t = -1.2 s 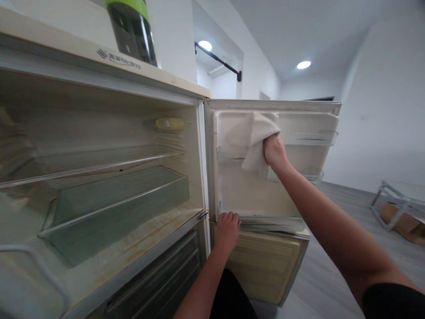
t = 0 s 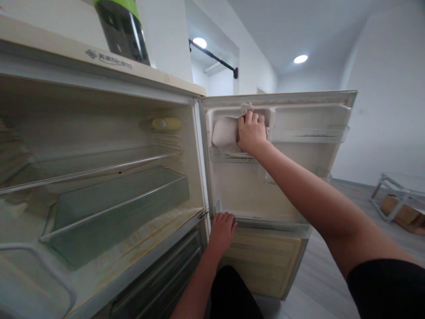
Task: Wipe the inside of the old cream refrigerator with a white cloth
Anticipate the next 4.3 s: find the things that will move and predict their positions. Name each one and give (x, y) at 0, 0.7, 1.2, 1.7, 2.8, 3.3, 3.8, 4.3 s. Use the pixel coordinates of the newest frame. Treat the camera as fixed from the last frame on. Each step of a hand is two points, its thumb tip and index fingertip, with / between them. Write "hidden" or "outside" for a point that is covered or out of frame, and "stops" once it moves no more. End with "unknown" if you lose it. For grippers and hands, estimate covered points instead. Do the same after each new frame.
white cloth: (231, 132) (235, 136) (218, 135) (227, 138) (226, 140) (238, 138) (222, 153) (236, 156)
right hand: (231, 131)/(238, 120) (231, 126)/(239, 122) (221, 144)/(216, 131) (236, 141)/(239, 128) (226, 149)/(231, 144) (244, 127)/(244, 135) (217, 159)/(213, 157) (247, 158)/(243, 153)

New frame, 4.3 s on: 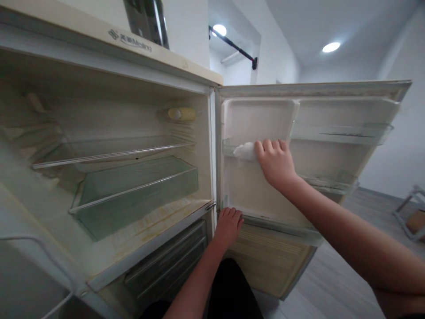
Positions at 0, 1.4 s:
white cloth: (250, 151) (241, 225)
left hand: (242, 220)/(241, 217) (251, 237)/(247, 220)
right hand: (262, 153)/(258, 148) (243, 232)/(248, 203)

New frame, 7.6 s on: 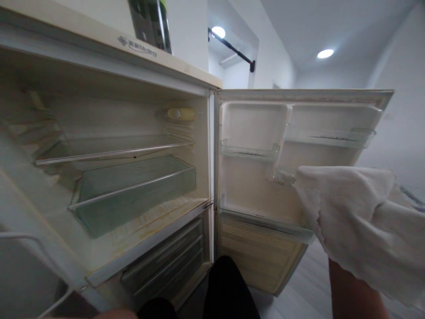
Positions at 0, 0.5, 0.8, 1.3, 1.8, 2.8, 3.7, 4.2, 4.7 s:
white cloth: hidden hidden hidden (296, 136) (306, 143) (308, 147) (306, 129) (304, 132) (330, 133)
cream refrigerator door with clear shelves: (284, 161) (284, 161) (284, 161) (270, 158) stops

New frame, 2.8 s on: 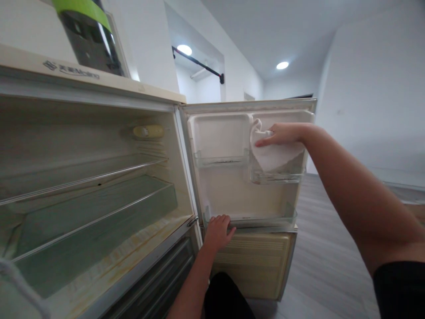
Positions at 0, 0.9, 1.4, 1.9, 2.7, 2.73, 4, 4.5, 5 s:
white cloth: (274, 150) (269, 134) (267, 136) (289, 135) (290, 136) (290, 136) (285, 132) (287, 138) (290, 144)
right hand: (256, 145)/(267, 144) (257, 142)/(260, 130) (263, 144)/(260, 134) (283, 142)/(287, 132) (281, 144)/(286, 130) (281, 144)/(286, 130) (265, 121)/(272, 122) unknown

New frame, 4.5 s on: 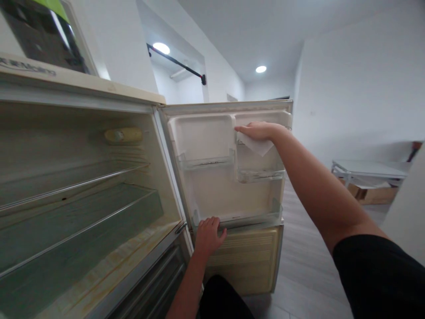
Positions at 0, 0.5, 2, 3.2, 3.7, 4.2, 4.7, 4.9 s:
white cloth: (268, 137) (271, 143) (249, 138) (234, 162) (256, 164) (248, 166) (244, 170) (243, 179)
left hand: (223, 229)/(219, 228) (222, 231)/(218, 231) (220, 234)/(216, 234) (219, 234)/(215, 234) (218, 237)/(214, 237) (219, 235)/(215, 236) (221, 233)/(217, 233) (222, 233)/(217, 232)

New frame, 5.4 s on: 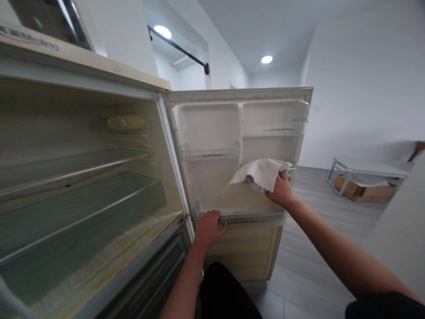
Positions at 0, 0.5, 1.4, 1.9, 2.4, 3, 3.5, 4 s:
white cloth: (262, 173) (251, 181) (242, 166) (277, 164) (269, 160) (259, 154) (253, 159) hidden
right hand: (264, 185)/(258, 179) (247, 204)/(247, 191) (245, 169)/(245, 168) (282, 170)/(279, 168) unknown

